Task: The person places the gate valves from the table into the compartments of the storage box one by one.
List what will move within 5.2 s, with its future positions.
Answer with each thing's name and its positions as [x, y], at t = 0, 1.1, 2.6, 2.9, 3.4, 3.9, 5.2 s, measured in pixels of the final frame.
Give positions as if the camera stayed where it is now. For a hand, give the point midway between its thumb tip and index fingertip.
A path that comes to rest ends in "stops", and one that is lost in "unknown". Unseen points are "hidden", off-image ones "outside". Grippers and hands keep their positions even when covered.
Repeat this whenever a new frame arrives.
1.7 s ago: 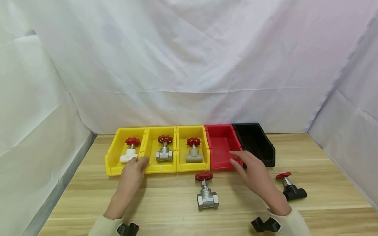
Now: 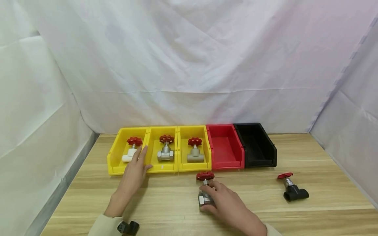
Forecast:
silver gate valve with red handwheel: [207, 192] [207, 193] [206, 191] [206, 192] [206, 191] [207, 189] [213, 173]
right hand: [200, 201] [201, 202] [202, 201] [202, 203] [201, 205] [202, 202] [207, 186]

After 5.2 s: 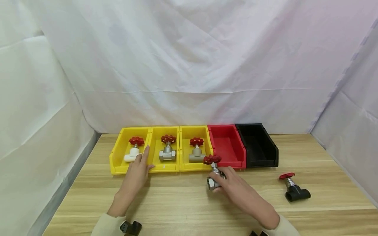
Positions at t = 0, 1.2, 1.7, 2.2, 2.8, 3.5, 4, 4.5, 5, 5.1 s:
silver gate valve with red handwheel: [216, 173] [226, 155] [226, 147] [224, 144] [222, 145] [220, 147] stops
right hand: [210, 186] [222, 166] [221, 158] [219, 154] [217, 153] [215, 153] [214, 153] [216, 154] [224, 158] [227, 161]

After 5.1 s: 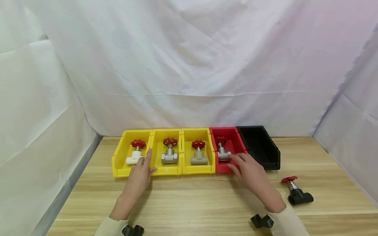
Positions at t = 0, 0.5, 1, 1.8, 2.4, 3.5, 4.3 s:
right hand: [229, 163] [248, 174] [269, 178] [284, 188] [291, 194] [290, 203] [290, 204]

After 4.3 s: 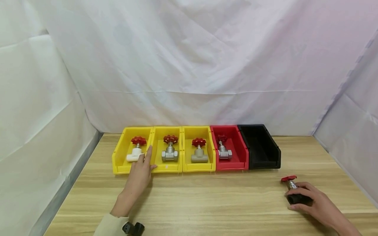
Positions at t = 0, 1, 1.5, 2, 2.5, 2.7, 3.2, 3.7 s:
black gate valve with red handwheel: [296, 191] [291, 183] [284, 173] [276, 163] [270, 155] [268, 152] [261, 148] [259, 145]
right hand: [290, 202] [286, 196] [280, 186] [272, 175] [265, 165] [263, 163] [256, 158] [255, 154]

